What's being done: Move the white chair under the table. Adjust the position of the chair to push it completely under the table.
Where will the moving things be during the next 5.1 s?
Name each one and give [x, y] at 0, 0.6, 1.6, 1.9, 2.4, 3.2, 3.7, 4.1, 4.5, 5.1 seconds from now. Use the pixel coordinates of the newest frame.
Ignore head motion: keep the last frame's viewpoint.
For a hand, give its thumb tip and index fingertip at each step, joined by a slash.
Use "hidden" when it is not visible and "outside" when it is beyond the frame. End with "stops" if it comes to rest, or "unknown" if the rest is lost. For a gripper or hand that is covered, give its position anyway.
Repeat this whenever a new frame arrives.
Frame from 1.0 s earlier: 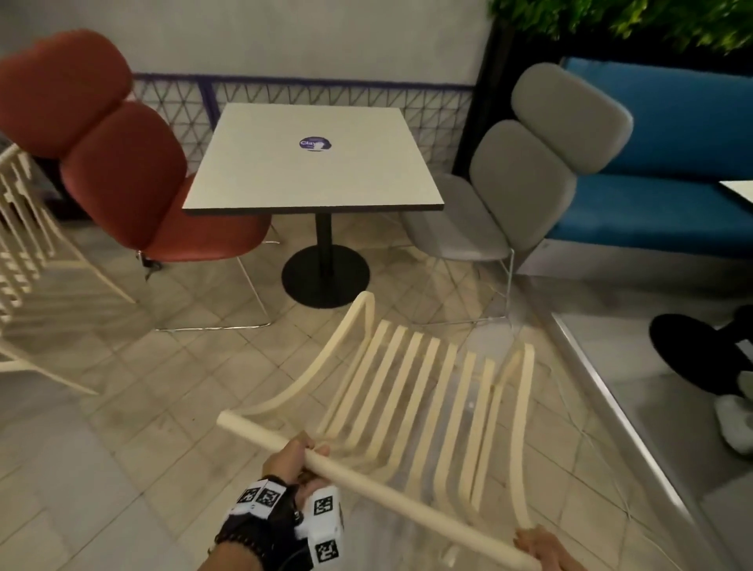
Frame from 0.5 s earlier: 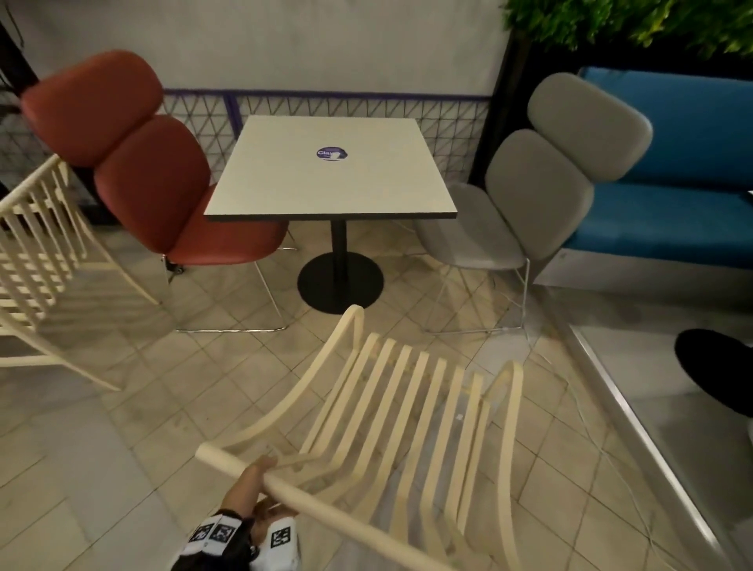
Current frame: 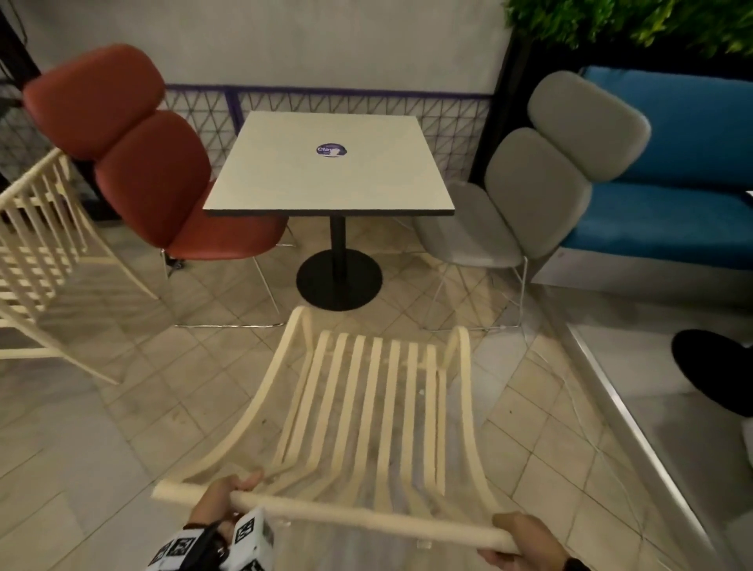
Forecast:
white slatted armchair: hidden [346, 412] [333, 314] [331, 302] [324, 288] [314, 275] [316, 269] [317, 268] [320, 259] [327, 241]

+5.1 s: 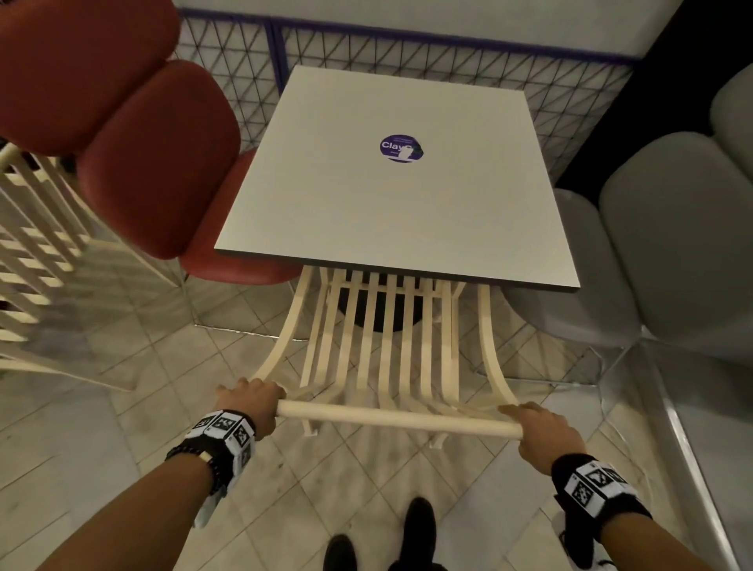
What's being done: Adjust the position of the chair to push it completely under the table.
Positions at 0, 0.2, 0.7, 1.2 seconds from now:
left hand: [268, 412]/[282, 394] [266, 414]/[282, 395] [268, 416]/[280, 396] [337, 429]/[311, 413]
right hand: [520, 442]/[497, 406] [520, 441]/[493, 415] [525, 441]/[494, 418] [486, 433]/[465, 417]

